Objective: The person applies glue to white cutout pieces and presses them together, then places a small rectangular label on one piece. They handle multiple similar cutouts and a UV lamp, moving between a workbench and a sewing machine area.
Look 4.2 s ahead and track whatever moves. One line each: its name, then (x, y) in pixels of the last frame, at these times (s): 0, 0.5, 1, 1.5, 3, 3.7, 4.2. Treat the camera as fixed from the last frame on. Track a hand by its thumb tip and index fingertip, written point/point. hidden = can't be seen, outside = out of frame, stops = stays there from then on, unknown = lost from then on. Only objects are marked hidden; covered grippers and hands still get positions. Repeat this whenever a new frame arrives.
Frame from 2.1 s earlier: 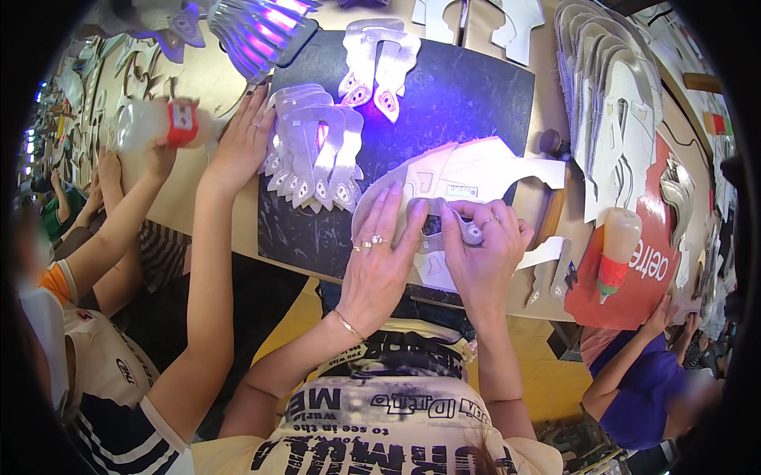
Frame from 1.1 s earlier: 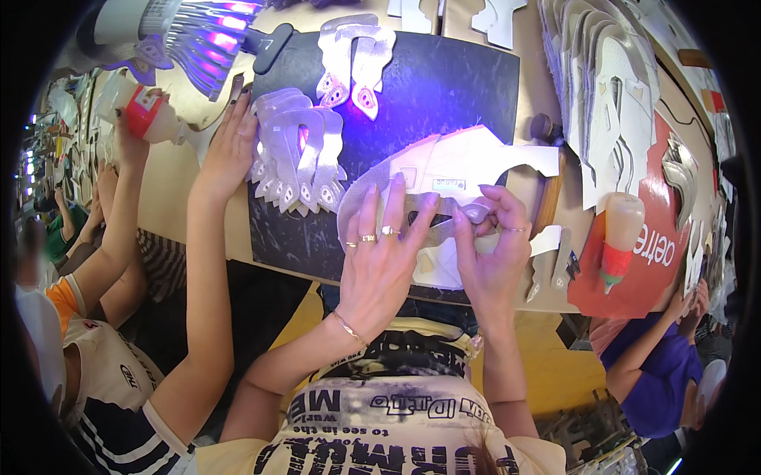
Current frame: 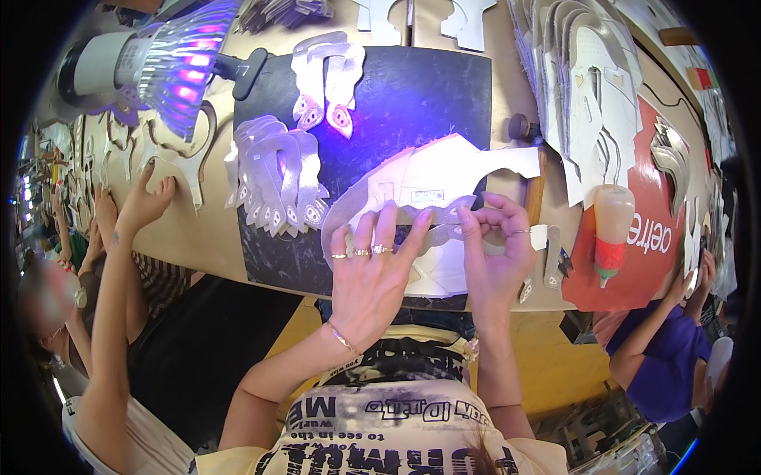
white shoe upper with grey toe edge: (404, 190) (404, 188) (402, 189) (403, 185) (418, 193) (432, 213) (424, 213)
silver U-shaped eyelet overlay: (426, 221) (421, 218) (415, 220) (413, 219) (420, 223) (433, 241) (433, 250)
left hand: (385, 257)/(427, 213) (410, 257)/(441, 210) (410, 259)/(434, 214) (407, 261)/(433, 215) (411, 282)/(405, 220) (445, 272)/(430, 195) (437, 271)/(401, 189)
right hand: (457, 212)/(483, 197) (459, 216)/(471, 207) (450, 222)/(454, 204) (446, 224)/(449, 208) (448, 270)/(450, 250) (463, 261)/(461, 253) (447, 286)/(460, 274)

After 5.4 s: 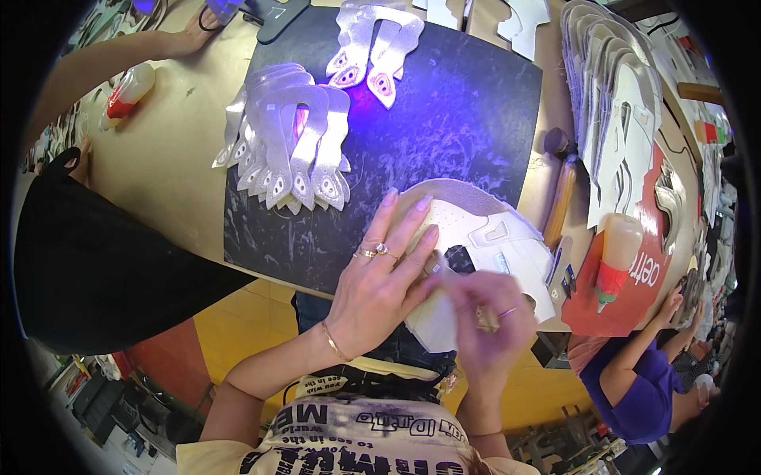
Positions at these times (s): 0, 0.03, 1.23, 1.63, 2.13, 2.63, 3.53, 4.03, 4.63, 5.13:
white shoe upper with grey toe edge: (470, 237) (470, 238) (465, 232) (469, 229) (465, 225) (469, 227) (471, 235) (468, 233) (466, 233) (452, 243)
silver U-shaped eyelet overlay: (452, 275) (454, 273) (462, 260) (463, 258) (464, 255) (465, 256) (462, 264) (460, 265) (461, 267) (456, 272)
left hand: (428, 280)/(435, 229) (429, 281)/(436, 229) (431, 283)/(439, 245) (430, 279)/(439, 241) (429, 282)/(441, 243) (421, 261)/(456, 225) (421, 258)/(455, 222) (417, 261)/(454, 227) (414, 268)/(459, 230) (407, 283)/(443, 248)
right hand: (448, 286)/(452, 275) (464, 276)/(472, 264) (475, 251)/(480, 247) (469, 247)/(475, 242) (474, 243)/(479, 237) (471, 257)/(482, 242) (476, 253)/(474, 258) (481, 253)/(480, 258) (478, 254)/(480, 261) (459, 283)/(473, 272)

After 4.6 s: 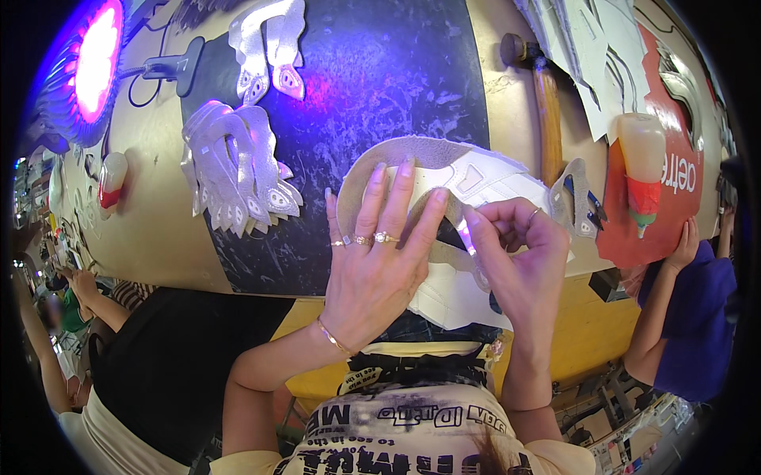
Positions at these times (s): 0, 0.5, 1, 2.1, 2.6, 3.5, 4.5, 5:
white shoe upper with grey toe edge: (452, 196) (438, 212) (430, 223) (429, 218) (414, 223) (408, 158) stops
silver U-shaped eyelet overlay: (458, 235) (452, 243) (444, 256) (441, 250) (401, 260) (427, 205) (428, 203) (431, 200)
left hand: (412, 248)/(441, 195) (406, 268)/(429, 221) (403, 274)/(426, 224) (407, 271)/(425, 226) (351, 205)/(344, 193) (404, 227)/(400, 186) (398, 237)/(404, 188) (397, 236)/(407, 194)
right hand: (470, 216)/(477, 222) (459, 254)/(470, 238) (452, 256)/(459, 247) (448, 246)/(453, 241) (426, 258)/(429, 231) (467, 204)/(433, 187) (459, 188)/(442, 171) (453, 183)/(439, 168)

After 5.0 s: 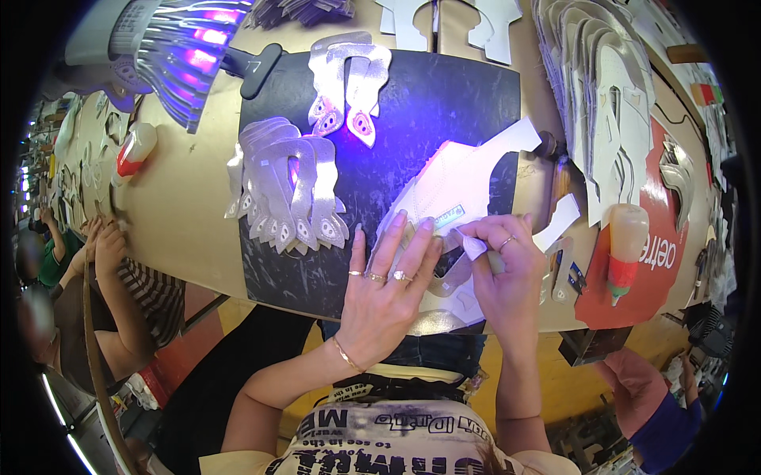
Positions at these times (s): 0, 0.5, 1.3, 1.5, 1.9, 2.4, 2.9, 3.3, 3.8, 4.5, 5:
left hand: (414, 278)/(432, 245) (419, 282)/(440, 240) (411, 285)/(444, 244) (419, 282)/(446, 239) (439, 274)/(459, 232) (443, 278)/(450, 239) (447, 278)/(449, 236) (443, 276)/(450, 235) (443, 275)/(450, 235) (451, 277)/(448, 236) (442, 287)/(446, 240)
right hand: (472, 243)/(465, 230) (465, 248)/(469, 231) (483, 226)/(495, 210) (482, 229)/(494, 210) (476, 239)/(480, 215) (475, 244)/(470, 216) (477, 245)/(471, 217) (475, 245)/(471, 216) (478, 238)/(477, 203) (480, 260)/(474, 227) (473, 273)/(469, 232)

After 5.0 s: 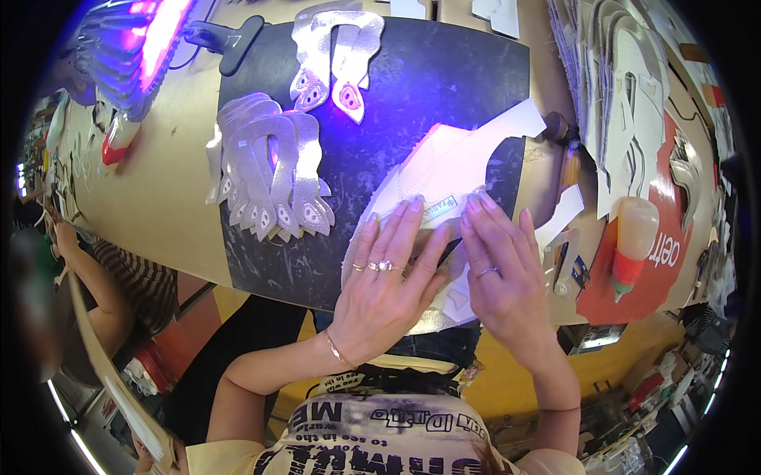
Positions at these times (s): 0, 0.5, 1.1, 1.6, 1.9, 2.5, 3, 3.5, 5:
white shoe upper with grey toe edge: (428, 199) (427, 201) (417, 233) (402, 325) (448, 234) (441, 229) (438, 236) stops
silver U-shaped eyelet overlay: (449, 237) (447, 239) (439, 249) (408, 350) (453, 262) (446, 255) (440, 260) (442, 264) (436, 262)
left hand: (437, 277)/(443, 227) (432, 277)/(429, 239) (373, 289)/(341, 256) (348, 255)/(338, 204) (436, 272)/(449, 236) (427, 281)/(447, 245) (418, 280)/(426, 244) (415, 269)/(418, 232) (403, 276)/(396, 232)
right hand: (472, 263)/(468, 219) (459, 269)/(446, 224) (450, 247)/(427, 210) (467, 335)/(492, 295) (495, 260)/(506, 225) (492, 260)/(463, 225) (474, 258)/(459, 225) (456, 248)/(457, 229) (494, 245)/(518, 231)

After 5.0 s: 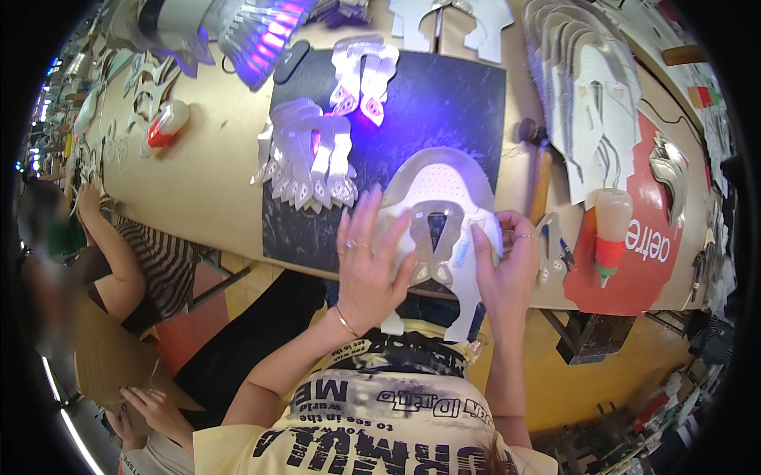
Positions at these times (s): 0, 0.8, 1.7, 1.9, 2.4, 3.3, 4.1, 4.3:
white shoe upper with grey toe edge: (438, 216) (438, 230) (437, 234) (439, 227) (438, 220) (476, 183) outside outside
silver U-shaped eyelet overlay: (435, 237) (441, 240) (442, 250) (440, 244) (444, 240) (480, 207) (467, 1) (467, 1)
left hand: (408, 249)/(404, 208) (406, 247)/(406, 222) (417, 256)/(431, 225) (418, 247)/(435, 212) (415, 233)/(443, 201) outside (454, 380)/(477, 367) (442, 272)/(452, 256)
right hand: (484, 226)/(504, 216) (460, 227)/(468, 217) (447, 220)/(460, 220) (456, 210)/(470, 208) (484, 200)/(495, 184) (528, 209)/(534, 189) (567, 33)/(592, 21) (591, 193)/(595, 183)

